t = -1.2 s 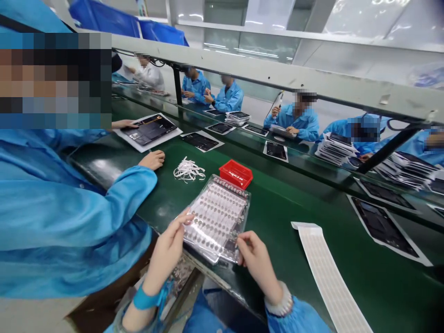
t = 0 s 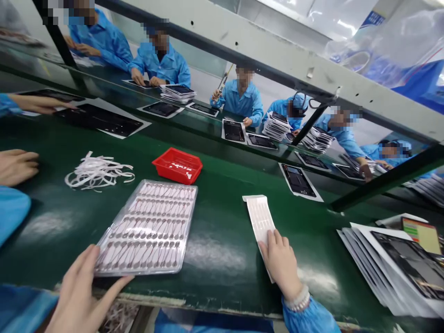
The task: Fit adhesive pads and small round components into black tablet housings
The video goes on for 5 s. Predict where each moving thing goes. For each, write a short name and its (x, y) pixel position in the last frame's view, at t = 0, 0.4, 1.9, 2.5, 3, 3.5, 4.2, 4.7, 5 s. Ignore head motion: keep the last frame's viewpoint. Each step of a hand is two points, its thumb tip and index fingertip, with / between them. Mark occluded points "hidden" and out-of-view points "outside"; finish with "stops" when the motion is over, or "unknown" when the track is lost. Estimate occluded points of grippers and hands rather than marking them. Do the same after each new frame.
clear plastic tray of round wired components: (149, 228) (166, 222) stops
white sheet of adhesive pads: (264, 231) (251, 238) (190, 222) (200, 237) (199, 239) (206, 239) (214, 247) (214, 243) (217, 245)
black tablet housing on white liner: (300, 181) (300, 181) (283, 176) (289, 249) (282, 255) stops
left hand: (128, 272)/(94, 242) (230, 306)/(239, 276) unknown
right hand: (263, 243)/(268, 234) (257, 224)/(254, 217) (298, 181)/(299, 182) (301, 272)/(288, 277) (274, 256)/(270, 265) (223, 198)/(219, 196) (229, 198)/(227, 201) (221, 199)/(218, 197) (216, 200)/(215, 202)

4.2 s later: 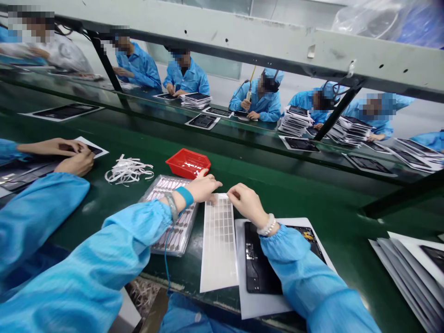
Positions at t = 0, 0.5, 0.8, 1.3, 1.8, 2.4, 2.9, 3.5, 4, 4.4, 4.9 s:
small beige adhesive pad: hidden hidden (215, 194) (274, 235) (260, 263) (256, 259) stops
left hand: (215, 200)/(220, 190) (214, 198)/(209, 199) (216, 200)/(208, 200) (245, 288)/(255, 279) (264, 313)/(268, 311) (246, 266)/(250, 266) (252, 261)/(250, 273) (246, 269)/(251, 267) (245, 270)/(251, 266) (246, 270)/(250, 265) (242, 272)/(250, 267)
right hand: (230, 193)/(228, 197) (223, 194)/(220, 192) (217, 195)/(218, 198) (278, 236)/(278, 239) (266, 259)/(266, 266) (260, 256)/(259, 264) (263, 257)/(262, 254) (259, 254)/(259, 262) stops

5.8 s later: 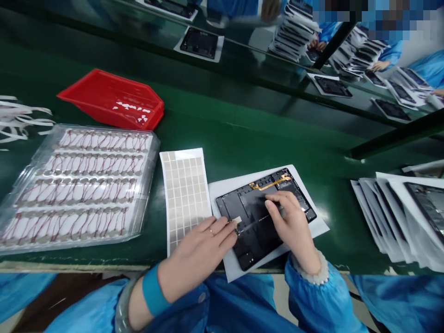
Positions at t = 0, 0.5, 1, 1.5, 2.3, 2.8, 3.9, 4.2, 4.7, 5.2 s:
small round wired component: hidden hidden hidden hidden hidden (68, 177) (129, 196) (140, 185) (216, 195) (249, 235)
left hand: (226, 237)/(235, 235) (230, 230)/(232, 231) (233, 233)/(235, 234) (230, 230)/(233, 233) (71, 180)/(90, 180) (67, 170)/(69, 179) (102, 213)/(125, 198) (123, 191)/(137, 192) (78, 68)/(79, 60) (251, 251)/(248, 249)
right hand: (265, 203)/(261, 200) (261, 206)/(258, 205) (260, 205)/(258, 206) (260, 205)/(258, 206) (259, 207)/(260, 205) (253, 211)/(254, 210) (150, 202)/(135, 200) (152, 194)/(138, 196) (225, 196)/(217, 197) (253, 235)/(249, 238)

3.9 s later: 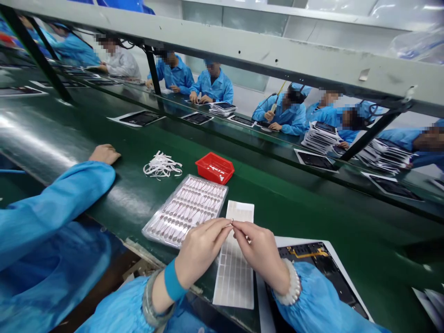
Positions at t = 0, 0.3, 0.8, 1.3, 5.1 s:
black tablet housing on white liner: (312, 287) (312, 287) (312, 287) (312, 287) (281, 177)
small round wired component: (231, 223) (235, 219) (271, 240) (295, 282) hidden
left hand: (227, 227)/(232, 223) (230, 219)/(232, 222) (221, 161)/(221, 157) (300, 289)/(295, 296) (216, 268)/(216, 263)
right hand: (237, 230)/(227, 226) (241, 225)/(230, 225) (279, 242)/(270, 243) (298, 285)/(293, 289) (283, 196)/(283, 193)

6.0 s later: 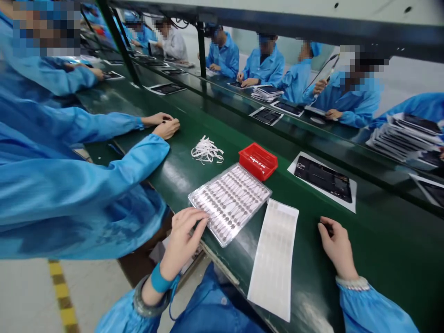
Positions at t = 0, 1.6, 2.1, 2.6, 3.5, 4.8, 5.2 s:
small round wired component: hidden hidden hidden (304, 190) (277, 192) hidden (281, 192)

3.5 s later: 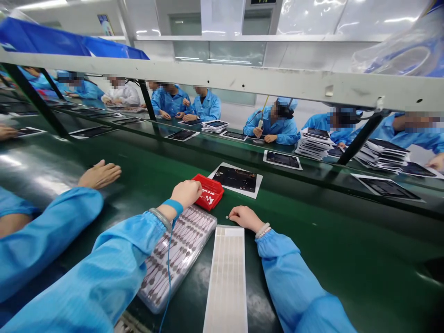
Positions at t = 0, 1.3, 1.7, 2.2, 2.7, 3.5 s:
small round wired component: hidden hidden (209, 229) (211, 222) (223, 212) (229, 213)
left hand: (202, 193)/(198, 190) (200, 219)/(196, 226) (209, 236)/(206, 239) (209, 226)/(209, 227) (207, 201)/(206, 205) (202, 194)/(197, 192)
right hand: (232, 218)/(229, 219) (212, 224)/(211, 234) (208, 226)/(209, 232) (214, 226)/(211, 228) (229, 213)/(226, 216) (232, 213)/(230, 216)

